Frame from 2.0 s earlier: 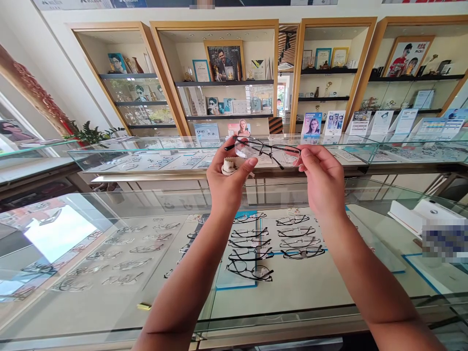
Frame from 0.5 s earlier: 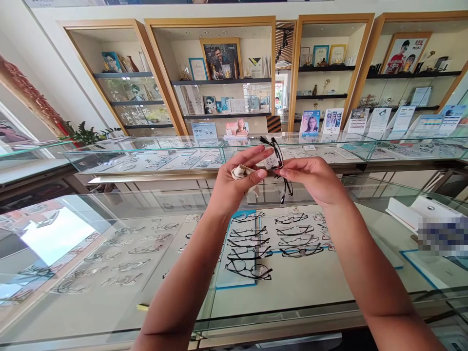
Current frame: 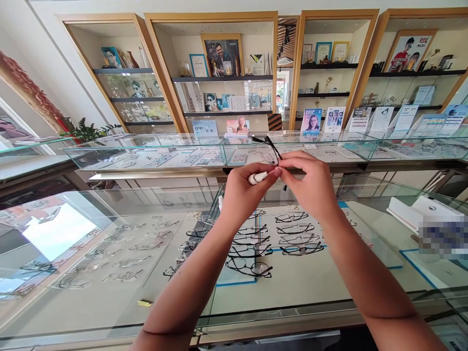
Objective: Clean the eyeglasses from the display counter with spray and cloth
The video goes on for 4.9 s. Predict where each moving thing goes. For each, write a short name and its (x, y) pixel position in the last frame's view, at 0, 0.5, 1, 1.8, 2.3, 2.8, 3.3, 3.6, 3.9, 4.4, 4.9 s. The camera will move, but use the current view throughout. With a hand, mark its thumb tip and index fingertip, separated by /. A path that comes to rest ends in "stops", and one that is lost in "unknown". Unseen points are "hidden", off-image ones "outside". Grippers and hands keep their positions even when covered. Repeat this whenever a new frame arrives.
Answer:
black-framed eyeglasses: (273, 156) (287, 182) (319, 251) (310, 266) (304, 264) stops
thin round-rimmed eyeglasses with tag: (301, 249) (301, 249) (301, 249) (301, 249) (301, 249) (315, 239) (316, 235) (304, 197) (275, 159) (276, 165) (277, 166)
beige cleaning cloth: (257, 178) (267, 185) (308, 245) (310, 259) (307, 251) (306, 247) (305, 242) (279, 200) (245, 173) (248, 177) (253, 184)
left hand: (282, 171)/(279, 172) (286, 186)/(282, 187) (299, 246)/(304, 250) (306, 257)/(299, 263) (302, 249)/(298, 254) (299, 245)/(298, 249) (297, 241)/(301, 246) (286, 204)/(288, 206) (270, 166)/(268, 172) (274, 168)/(271, 175) (273, 167)/(270, 176)
right hand: (276, 167)/(271, 170) (294, 159)/(300, 174) (311, 141)/(310, 165) (308, 144)/(309, 171) (304, 149)/(303, 174) (305, 148)/(303, 177) (298, 151)/(306, 184) (305, 141)/(312, 176) (308, 151)/(314, 156) (291, 177)/(299, 159) (284, 169)/(300, 160)

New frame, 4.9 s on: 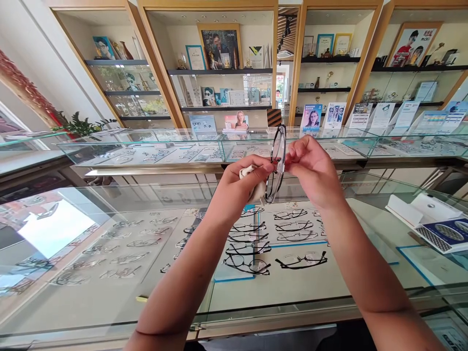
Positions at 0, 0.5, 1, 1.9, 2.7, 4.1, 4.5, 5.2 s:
thin round-rimmed eyeglasses with tag: (276, 163) (274, 163) (270, 161) (271, 161) (271, 157) (282, 156) (268, 156) (269, 147)
beige cleaning cloth: (252, 181) (254, 182) (251, 180) (250, 176) (250, 173) (251, 170) (230, 163) (245, 173)
left hand: (272, 164)/(269, 173) (269, 163)/(266, 170) (266, 160)/(264, 167) (268, 164)/(264, 171) (271, 165)/(268, 171) (269, 158)/(263, 167) (249, 146)/(245, 156) (267, 161)/(266, 165)
right hand: (284, 167)/(300, 157) (285, 162)/(294, 168) (284, 162)/(292, 170) (281, 165)/(286, 169) (294, 149)/(295, 147) (291, 156)/(295, 161) (291, 153)/(295, 160) (265, 175)/(265, 163)

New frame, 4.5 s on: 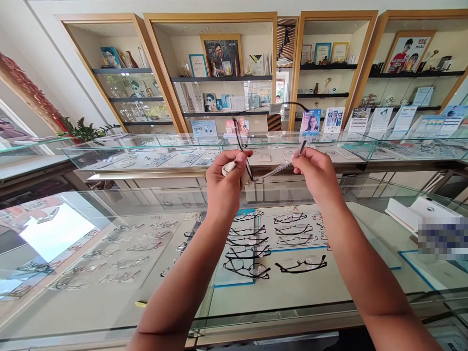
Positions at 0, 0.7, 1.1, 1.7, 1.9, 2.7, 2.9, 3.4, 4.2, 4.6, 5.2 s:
thin round-rimmed eyeglasses with tag: (267, 161) (268, 152) (266, 160) (296, 177) (296, 177) (294, 178) (293, 178) (292, 178) (284, 188) (273, 198) (265, 205)
beige cleaning cloth: (230, 169) (244, 177) (244, 183) (252, 227) (253, 219) (245, 209) (251, 221) (252, 227) stops
small white spray bottle: hidden hidden hidden (221, 205) (221, 205) (221, 205) (221, 205) (228, 203) (243, 198) (246, 202) (250, 204)
left hand: (248, 151)/(245, 161) (266, 165)/(265, 169) (267, 166)/(263, 170) (254, 212)/(251, 202) (252, 210)/(250, 203) (246, 200)/(238, 188) (244, 208)/(243, 199) (229, 205)/(217, 190) (246, 194)/(251, 193) (238, 182)/(252, 202) (250, 191)/(255, 205)
right hand: (289, 158)/(294, 165) (264, 179)/(264, 167) (260, 179)/(253, 170) (287, 190)/(282, 184) (289, 190)/(283, 185) (288, 192)/(282, 186) (287, 192)/(281, 187) (287, 192)/(281, 188) (279, 195)/(278, 194) (270, 203)/(267, 204) (264, 210)/(262, 216)

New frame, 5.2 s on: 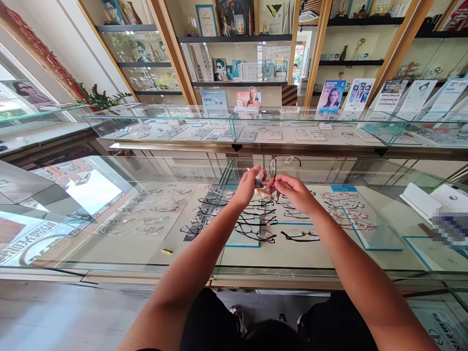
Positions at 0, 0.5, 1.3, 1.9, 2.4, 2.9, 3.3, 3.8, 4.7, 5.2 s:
thin round-rimmed eyeglasses with tag: (273, 177) (276, 175) (286, 167) (286, 167) (289, 165) (289, 165) (292, 163) (293, 163) stops
beige cleaning cloth: (263, 193) (263, 193) (263, 193) (263, 193) (263, 193) (264, 184) (279, 179) (282, 188) (280, 194) (280, 189)
small white spray bottle: (259, 175) (259, 175) (245, 165) (237, 171) stops
left hand: (259, 163)/(263, 178) (258, 163)/(263, 177) (250, 166)/(248, 169) (238, 177)/(236, 171) (252, 169)/(253, 169) (264, 174)/(257, 183) (261, 168)/(253, 162) (271, 170)/(268, 169) (273, 173)/(271, 169) (270, 169)/(265, 168)
right hand: (273, 181)/(269, 188) (276, 178)/(270, 184) (286, 168)/(281, 173) (286, 168)/(281, 173) (290, 164)/(284, 169) (288, 164)/(282, 169) (292, 163)/(287, 168) (296, 163)/(289, 166) (298, 162)/(290, 164) (299, 162)/(291, 164)

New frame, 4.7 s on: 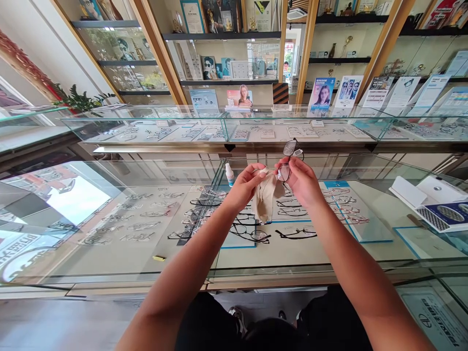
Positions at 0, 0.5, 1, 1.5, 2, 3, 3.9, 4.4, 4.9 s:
thin round-rimmed eyeglasses with tag: (287, 160) (288, 160) (299, 154) (301, 153) (290, 161) (297, 159) (300, 157) (293, 160) (295, 161)
beige cleaning cloth: (266, 196) (265, 191) (266, 188) (277, 187) (271, 197) (272, 196) (279, 193) (278, 197) (269, 206)
left hand: (266, 173)/(264, 169) (263, 169)/(258, 168) (255, 163)/(248, 166) (255, 172)/(255, 170) (278, 179)/(274, 182) (256, 174)/(253, 179) (275, 180)/(270, 173) (278, 184)/(273, 178) (276, 179)/(270, 191)
right hand: (289, 161)/(282, 163) (290, 160)/(283, 163) (304, 154)/(295, 156) (307, 153)/(299, 156) (296, 161)/(286, 166) (304, 159)/(295, 164) (307, 156)/(299, 161) (302, 159)/(294, 165) (302, 160)/(293, 166)

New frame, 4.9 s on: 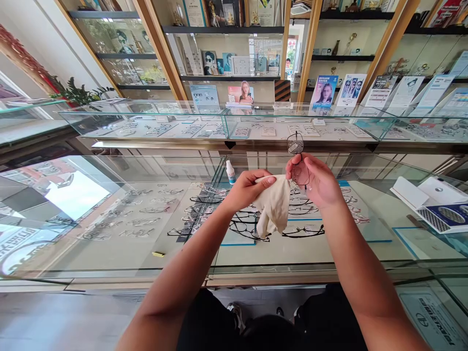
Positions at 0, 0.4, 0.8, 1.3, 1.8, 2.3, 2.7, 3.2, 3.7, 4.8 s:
thin round-rimmed eyeglasses with tag: (298, 159) (292, 160) (295, 158) (295, 158) (291, 160) (284, 165) (271, 175) (267, 175) stops
beige cleaning cloth: (272, 204) (263, 185) (269, 199) (271, 201) (280, 197) (261, 187) (255, 171) (262, 169) (261, 174) (266, 174)
left hand: (278, 177)/(271, 189) (266, 169)/(264, 177) (268, 168)/(263, 178) (266, 165)/(258, 180) (283, 189)/(278, 186) (264, 166)/(254, 172) (258, 160)/(248, 168) (259, 166)/(260, 173) (268, 168)/(256, 171) (272, 170)/(262, 178)
right hand: (304, 158)/(295, 164) (298, 160)/(287, 166) (299, 158)/(289, 163) (298, 158)/(289, 163) (295, 161)/(285, 167) (285, 166)/(279, 174) (270, 174)/(265, 184) (266, 178)/(262, 187) (264, 181)/(260, 192) (266, 181)/(265, 193)

